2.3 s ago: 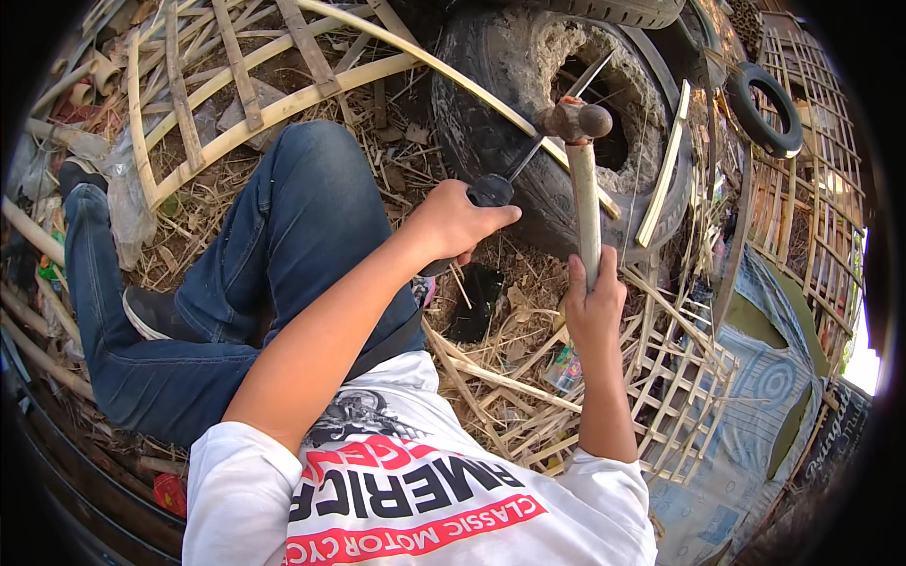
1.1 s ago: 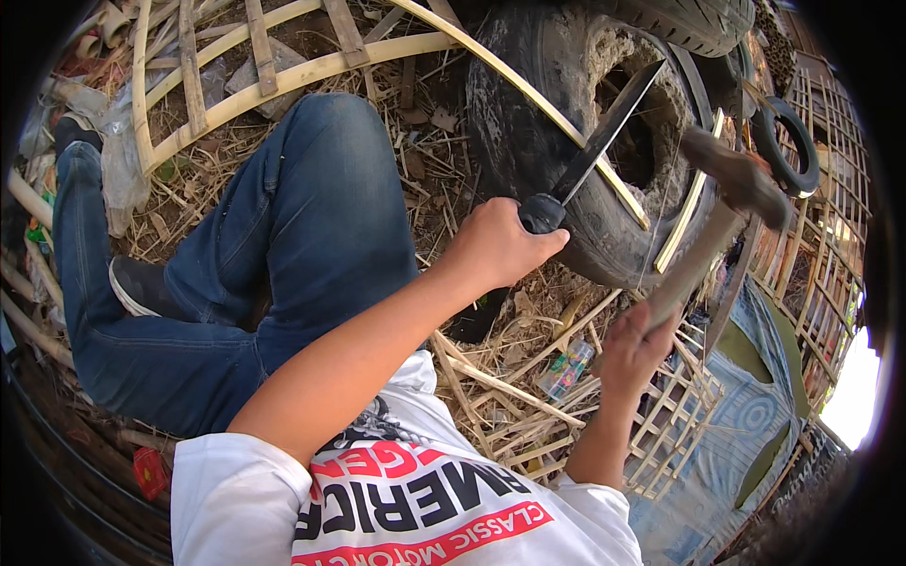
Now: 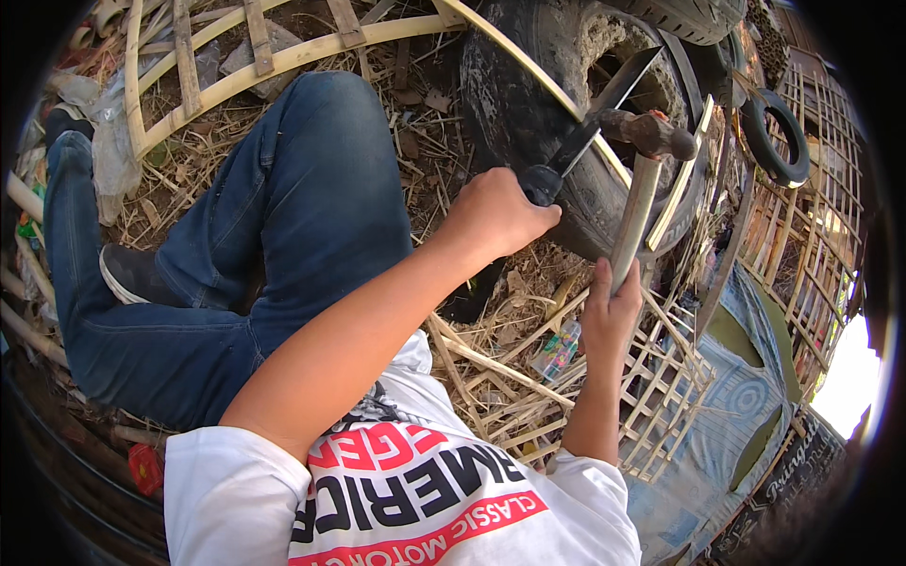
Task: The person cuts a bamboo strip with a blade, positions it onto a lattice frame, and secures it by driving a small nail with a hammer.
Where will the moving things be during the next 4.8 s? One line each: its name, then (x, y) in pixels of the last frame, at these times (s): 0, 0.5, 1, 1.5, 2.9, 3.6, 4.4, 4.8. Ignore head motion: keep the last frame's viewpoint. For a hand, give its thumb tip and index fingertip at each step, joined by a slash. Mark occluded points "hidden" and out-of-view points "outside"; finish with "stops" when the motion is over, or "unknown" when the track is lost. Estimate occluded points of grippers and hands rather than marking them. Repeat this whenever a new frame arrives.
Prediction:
hammer with pale handle: (640, 191) (652, 189) (682, 205) (687, 175) (651, 171) stops
black-handled machete: (573, 147) (579, 140) (575, 150) (549, 144) (436, 110) (384, 154) (371, 145) (374, 138)
pale bamboo strip: (527, 62) (527, 62) (527, 62) (527, 62) (337, 31) (303, 139) (279, 165) (281, 164)
left hand: (551, 211)/(517, 216) (560, 214)/(524, 217) (557, 223)/(523, 228) (535, 214)/(512, 220) (414, 239)/(395, 234) (398, 264)/(362, 246) (290, 174)/(277, 184) (293, 172)/(282, 183)
right hand: (603, 259)/(605, 267) (618, 269)/(615, 275) (638, 283)/(635, 284) (670, 214)/(672, 219) (538, 172)/(594, 130) (373, 273)/(412, 228) (371, 260)/(380, 247) (384, 260)/(387, 242)

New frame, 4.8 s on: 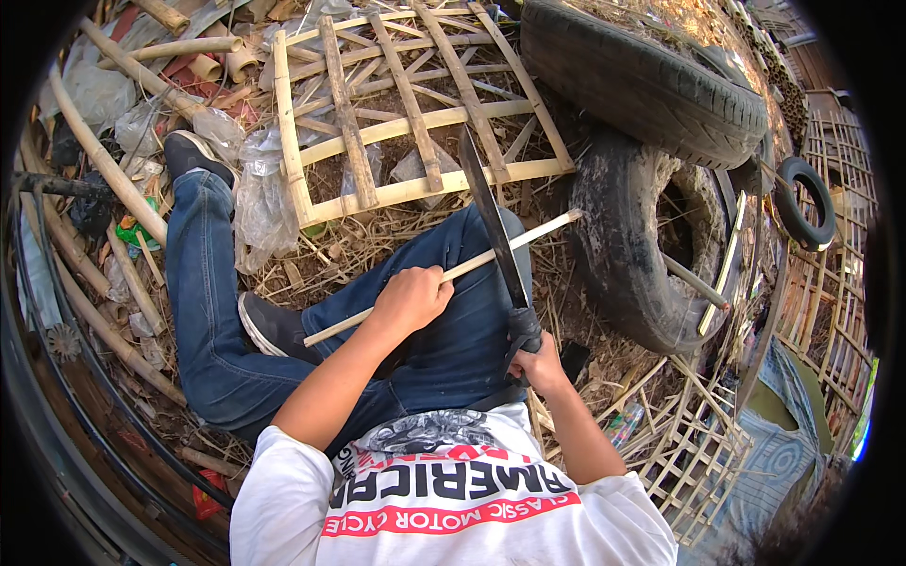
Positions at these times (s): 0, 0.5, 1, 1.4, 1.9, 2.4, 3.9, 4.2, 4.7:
black-handled machete: (505, 262) (533, 274) (675, 284) (567, 306) (570, 321) (540, 275) stops
pale bamboo strip: (446, 276) (455, 277) (425, 237) (422, 234) (417, 235) (417, 254) (568, 348) (604, 319) (606, 285)
short bamboo offcut: hidden hidden hidden hidden hidden hidden (406, 324) (404, 261) (402, 194)
left hand: (447, 282)/(433, 288) (466, 283)/(447, 287) (433, 248)/(411, 256) (420, 249)/(399, 256) (407, 245)/(386, 246) (414, 262)/(391, 265) (443, 385)/(390, 350) (444, 297)/(400, 285) (430, 224)/(397, 193)
right hand: (509, 355)/(511, 342) (535, 370)/(533, 345) (600, 329)/(615, 322) (539, 350)/(551, 339) (538, 364)/(549, 357) (563, 335)/(576, 317) (532, 404)/(573, 366) (613, 323)/(609, 346) (627, 259)/(598, 253)

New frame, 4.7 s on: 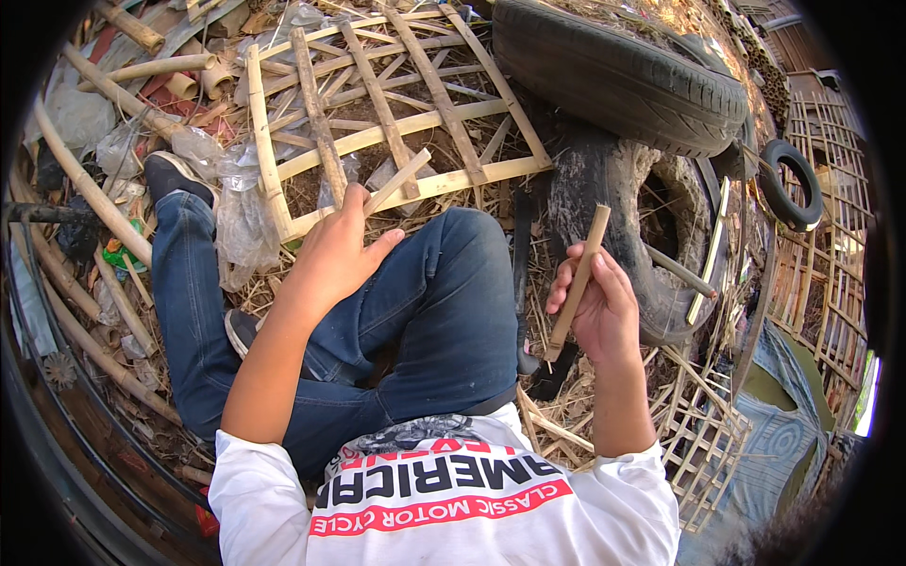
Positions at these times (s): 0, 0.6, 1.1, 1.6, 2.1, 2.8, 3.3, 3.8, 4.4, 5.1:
pale bamboo strip: (579, 283) (605, 275) (444, 214) (438, 188) (433, 178) (422, 172) (421, 167) (421, 167) (416, 164) (395, 227)
short bamboo offcut: (371, 205) (616, 233) hidden hidden hidden hidden hidden hidden hidden hidden
bamboo lattice frame: (386, 110) (386, 110) (386, 110) (386, 110) (386, 110) (386, 110) (386, 110) (374, 105) (373, 104) (371, 83)
left hand: (401, 233)/(367, 204) (564, 229)/(556, 208) (441, 249)/(437, 264) (422, 235)/(424, 244) (387, 232)/(360, 205) (398, 225)/(370, 194) (402, 234)/(381, 191) (385, 230)/(367, 200) (373, 222)/(353, 204) (369, 192)/(339, 169)
right hand: (600, 255)/(570, 251) (640, 282)/(627, 262) (450, 228)/(448, 213) (434, 194)/(432, 205) (432, 177)/(429, 188) (422, 171)/(422, 181) (446, 197)/(459, 171) (452, 200)/(456, 153) (389, 193)/(390, 220) (380, 286)/(367, 302)

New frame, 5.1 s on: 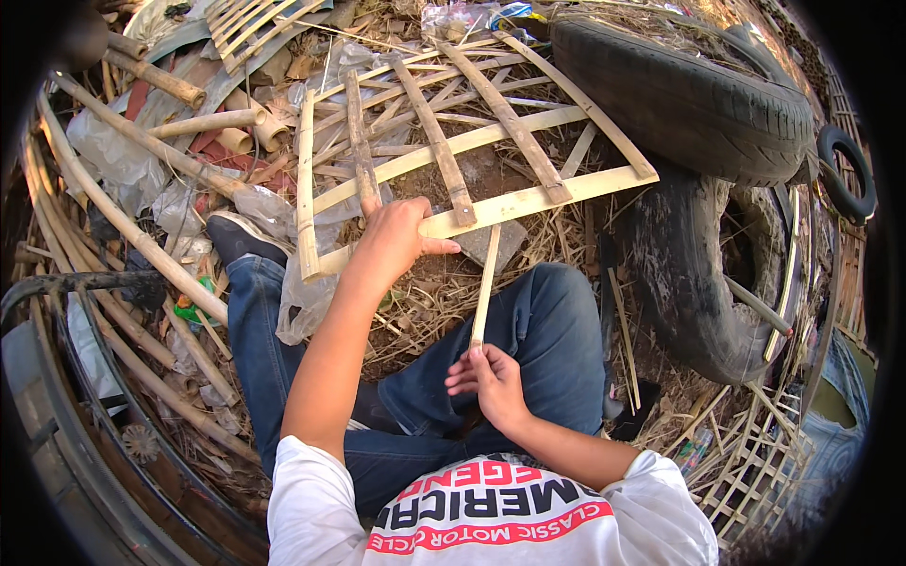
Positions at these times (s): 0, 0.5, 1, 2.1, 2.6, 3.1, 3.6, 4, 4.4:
pale bamboo strip: (487, 283) (496, 206) (499, 211) (452, 259) (504, 414) (445, 453) (465, 368) (486, 220) (492, 225)
bamboo lattice frame: (446, 130) (456, 141) (450, 143) (450, 143) (438, 146) stops
left hand: (459, 251)/(424, 226) (476, 264)/(442, 245) (478, 273)/(441, 251) (460, 224)/(429, 241) (432, 222)/(417, 242) (440, 227)/(418, 249) (441, 223)/(420, 246) (449, 220)/(429, 240) (462, 288)/(424, 244)
right hand: (474, 346)/(461, 360) (481, 248)/(466, 252) (486, 250)/(477, 245) (468, 301)/(455, 312) (531, 367)/(535, 383) (436, 451)/(445, 458) (468, 370)/(451, 379) (480, 234)/(472, 231) (490, 242)/(486, 239)

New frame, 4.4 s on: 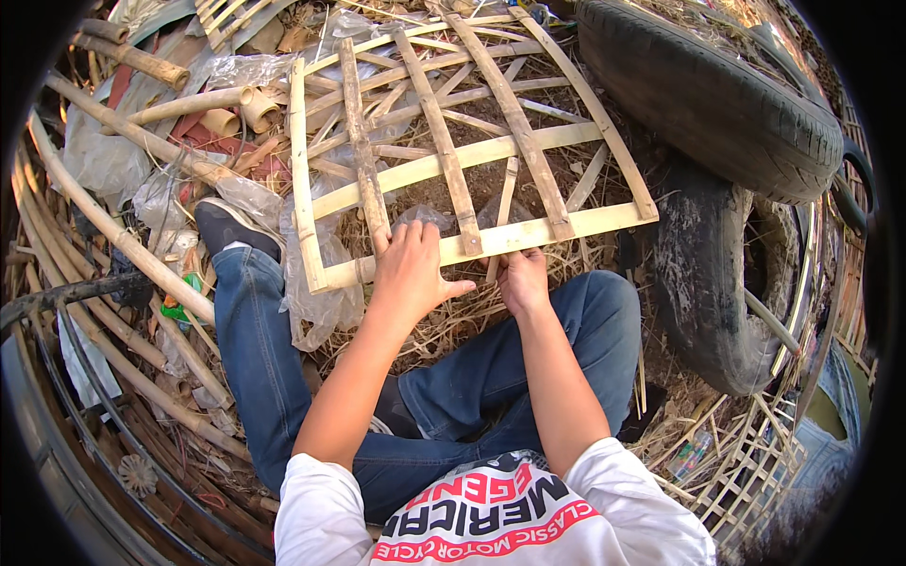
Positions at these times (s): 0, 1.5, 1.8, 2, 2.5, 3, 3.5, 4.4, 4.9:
pale bamboo strip: (503, 218) (508, 217) (507, 218) (508, 218) (512, 204) (513, 206) (502, 197) (505, 184) (496, 181)
left hand: (469, 288)/(428, 239) (493, 273)/(454, 247) (491, 276)/(454, 250) (496, 276)/(454, 252) (497, 275)/(460, 250) (499, 272)/(459, 246) (490, 256)/(449, 228) (497, 236)/(453, 211) (484, 236)/(440, 217)
right hand: (500, 236)/(495, 232) (532, 254)/(512, 226) (526, 254)/(505, 237) (520, 285)/(519, 273) (509, 220)/(522, 208) (512, 228)/(516, 212) (510, 240)/(514, 223) (514, 234)/(513, 201) (500, 228)/(497, 203)

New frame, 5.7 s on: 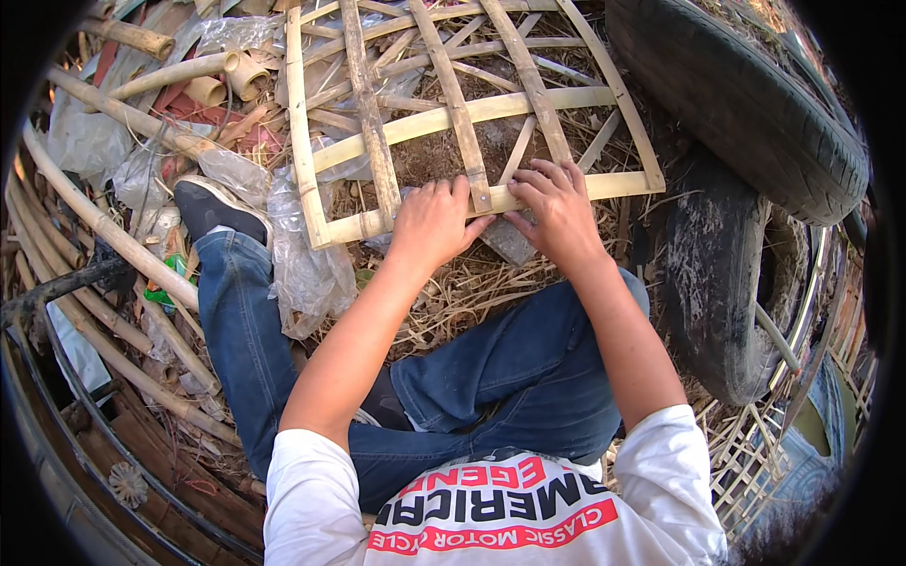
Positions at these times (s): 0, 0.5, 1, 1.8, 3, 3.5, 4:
pale bamboo strip: (514, 161) (530, 127) stops
left hand: (489, 220)/(455, 191) (490, 227)/(457, 205) (489, 236)/(460, 209) (510, 240)/(473, 212) (479, 243)/(464, 212) (488, 244)/(464, 215) (487, 248)/(465, 215)
right hand: (516, 215)/(515, 188) (549, 200)/(531, 166) (545, 202)/(513, 174) (519, 191)/(511, 172) (506, 192)/(521, 182) (509, 194)/(523, 186) (514, 200)/(528, 185)

